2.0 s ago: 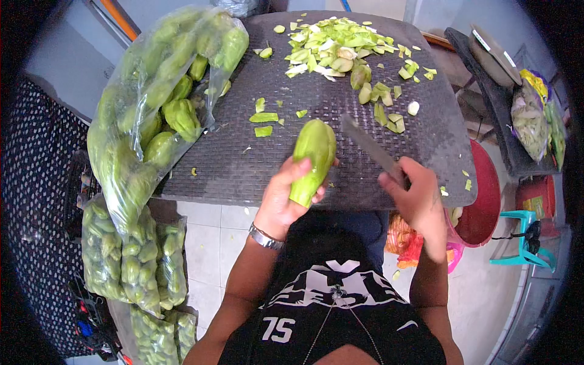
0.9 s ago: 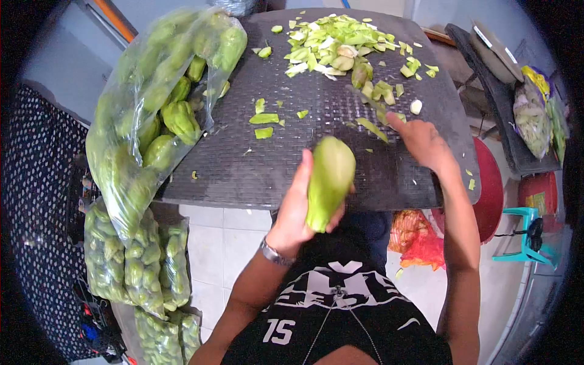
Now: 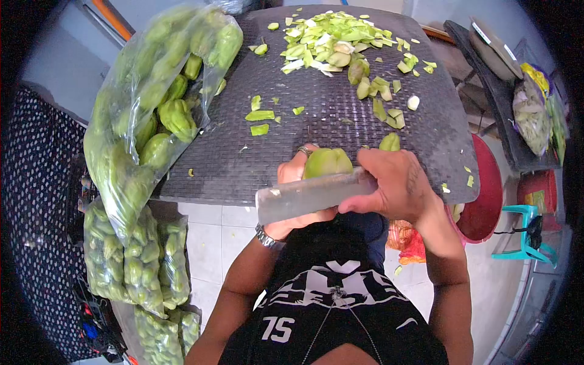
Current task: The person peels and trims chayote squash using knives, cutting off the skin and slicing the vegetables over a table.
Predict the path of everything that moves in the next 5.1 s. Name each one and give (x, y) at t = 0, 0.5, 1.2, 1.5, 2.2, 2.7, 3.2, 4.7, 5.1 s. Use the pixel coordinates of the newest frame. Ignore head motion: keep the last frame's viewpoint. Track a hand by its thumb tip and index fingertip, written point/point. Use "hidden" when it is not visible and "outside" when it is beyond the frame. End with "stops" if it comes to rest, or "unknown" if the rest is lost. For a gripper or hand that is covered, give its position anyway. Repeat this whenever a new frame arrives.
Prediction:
green chayote squash: (328, 166) (318, 155) (310, 155) (322, 150) (300, 163) (304, 175) (299, 183) (332, 183) (330, 190)
black-handled kitchen knife: (324, 194) (363, 110) (375, 111) (314, 180) (361, 99) (383, 96) (349, 88) (320, 180) (331, 173)
left hand: (342, 198)/(331, 159) (307, 159)/(312, 137) (336, 179)/(309, 135) (344, 177)/(308, 132) (329, 170)/(318, 155) (247, 157)/(307, 148) (262, 161)/(305, 163) (309, 166)/(335, 164) (303, 170)/(333, 168)
right hand: (337, 208)/(374, 178) (379, 125)/(397, 149) (366, 128)/(383, 153) (326, 200)/(361, 173) (382, 117)/(400, 132) (393, 116)/(405, 119) (366, 107)/(370, 93) (349, 197)/(362, 136) (347, 199)/(365, 130)

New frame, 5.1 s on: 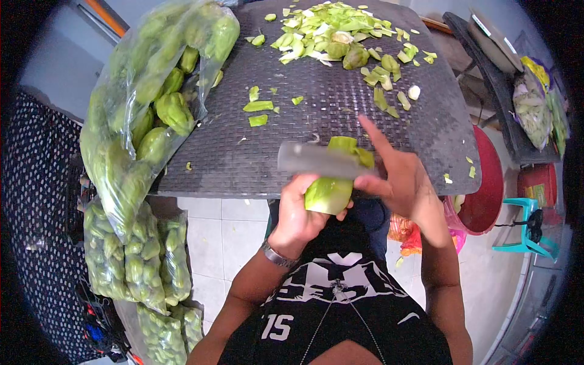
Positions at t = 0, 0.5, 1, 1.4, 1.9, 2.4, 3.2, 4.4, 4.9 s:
green chayote squash: (331, 181) (325, 178) (308, 146) (320, 141) (324, 160) (323, 170) (316, 140) (316, 137) (306, 155)
black-handled kitchen knife: (333, 162) (343, 154) (357, 98) (307, 165) (321, 143) (331, 117) (303, 176) (304, 163) (327, 107)
left hand: (304, 160)/(335, 158) (303, 162)/(328, 156) (281, 129)/(309, 126) (301, 127)/(326, 128) (304, 141)/(335, 140) (299, 142)/(337, 147) (292, 113)/(324, 125) (294, 117)/(321, 120) (280, 127)/(320, 127)
right hand: (350, 189)/(366, 118) (357, 172)/(371, 114) (373, 122)/(384, 137) (327, 191)/(357, 170) (344, 171)/(371, 162) (350, 150)/(377, 144) (324, 198)/(356, 172) (331, 183)/(355, 166) (349, 141)/(370, 137)

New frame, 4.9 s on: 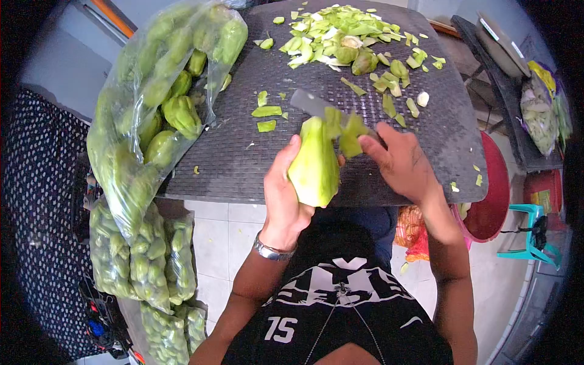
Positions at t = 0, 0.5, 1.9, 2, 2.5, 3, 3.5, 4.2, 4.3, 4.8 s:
green chayote squash: (314, 164) (325, 159) (326, 139) (324, 139) (326, 142) (310, 160) (285, 155) (266, 163) stops
black-handled kitchen knife: (336, 116) (325, 143) (320, 169) (320, 169) (316, 153) (360, 90) (380, 121) stops
piece of green chayote peel: hidden hidden hidden hidden hidden (337, 148) (333, 170) (343, 149) (343, 152) (329, 95)
left hand: (289, 136)/(328, 136) (301, 131)/(338, 129) (301, 119)/(335, 116) (300, 120)/(335, 119) (296, 124)/(335, 121) (286, 130)/(328, 133) (278, 141)/(294, 133) (253, 149)/(273, 139) stops
right hand: (357, 150)/(378, 146) (344, 168)/(371, 156) (340, 189)/(369, 167) (341, 183)/(369, 163) (341, 171)/(363, 161) (383, 120)/(387, 111) (349, 163)/(362, 134) (340, 161)/(347, 142) (341, 161)/(350, 143) (342, 233)/(345, 229)

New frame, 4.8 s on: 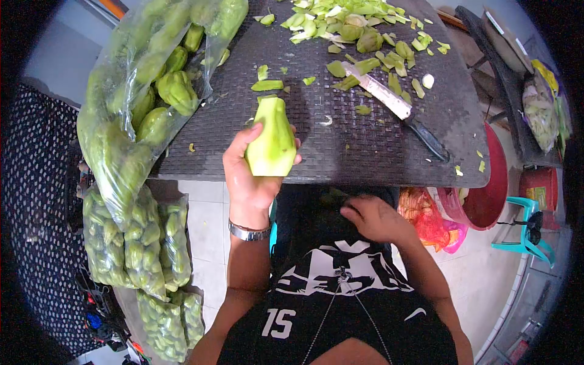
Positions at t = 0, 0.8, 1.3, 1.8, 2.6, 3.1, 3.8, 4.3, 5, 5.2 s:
green chayote squash: (271, 140) (285, 146) (287, 145) (301, 140) (314, 141) (331, 132) (330, 139) (325, 141) (312, 128) (324, 129)
black-handled kitchen knife: (389, 99) (389, 99) (389, 99) (384, 93) (378, 95) (324, 166) (318, 180) (331, 154) (344, 101) (314, 144)
left hand: (253, 125)/(279, 115) (268, 130)/(295, 118) (270, 128)/(295, 120) (281, 126)/(308, 122) (301, 128)/(323, 121) (298, 122)/(324, 117) (301, 118)/(336, 117) (299, 116)/(332, 118) (290, 103)/(315, 106) (297, 109)/(311, 110)
right hand: (345, 214)/(347, 209) (345, 190)/(337, 174) (405, 135)/(415, 100) (404, 122)/(410, 102) (394, 137)/(399, 121) (340, 201)/(372, 166) (336, 204)/(369, 173) (353, 176)/(385, 156) (370, 137)/(380, 125) (339, 166)/(370, 145)

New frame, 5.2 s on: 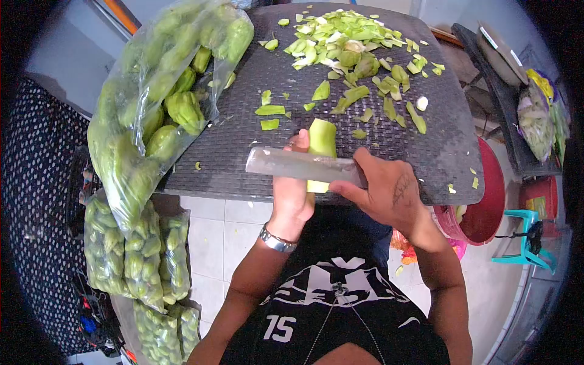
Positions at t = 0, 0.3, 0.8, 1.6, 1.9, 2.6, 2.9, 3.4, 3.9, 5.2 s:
green chayote squash: (321, 153) (310, 165) (324, 156) (326, 163) (323, 161) (338, 185) (328, 169) (328, 159) (329, 155) (330, 150)
black-handled kitchen knife: (312, 167) (364, 122) (308, 179) (385, 112) (314, 182) (332, 142) (376, 116) (315, 186) (311, 188) (315, 155)
left hand: (297, 135)/(310, 135) (292, 140)/(312, 143) (302, 135)/(327, 137) (301, 134)/(336, 141) (304, 133)/(327, 141) (313, 150)/(349, 159) (306, 143)/(336, 146) (314, 142)/(336, 147) (310, 135)/(336, 147) (307, 138)/(326, 130)
right hand: (333, 188)/(363, 168) (379, 140)/(401, 138) (335, 200)/(361, 179) (404, 106)/(384, 155) (340, 207)/(362, 182) (356, 171)/(375, 162) (395, 116)/(379, 165) (340, 211)/(363, 182) (339, 209)/(360, 178) (343, 176)/(363, 168)

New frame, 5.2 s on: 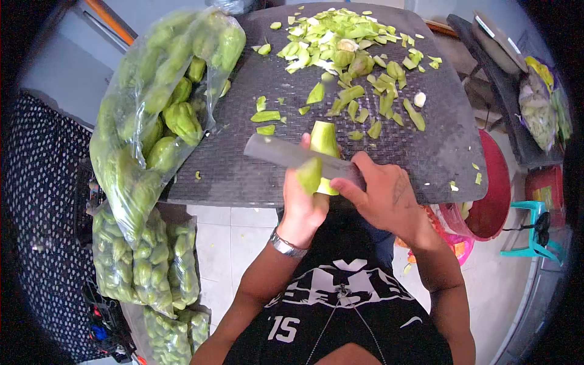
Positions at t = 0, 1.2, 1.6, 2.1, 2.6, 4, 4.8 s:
green chayote squash: (324, 155) (305, 162) (310, 161) (306, 168) (321, 157) (320, 160) (329, 166)
black-handled kitchen knife: (308, 161) hidden (306, 197) (324, 159) (307, 183) (315, 178) (320, 190)
left hand: (299, 144)/(319, 134) (284, 138)/(312, 138) (290, 142)/(313, 139) (288, 143)/(312, 141) (299, 140)/(324, 137) (296, 140)/(323, 139) (310, 145)/(338, 145)
right hand: (336, 181)/(358, 171) (365, 162)/(366, 172) (330, 218)/(355, 194) (343, 184)/(371, 170) (330, 207)/(358, 186) (343, 197)/(368, 175) (344, 207)/(372, 181)

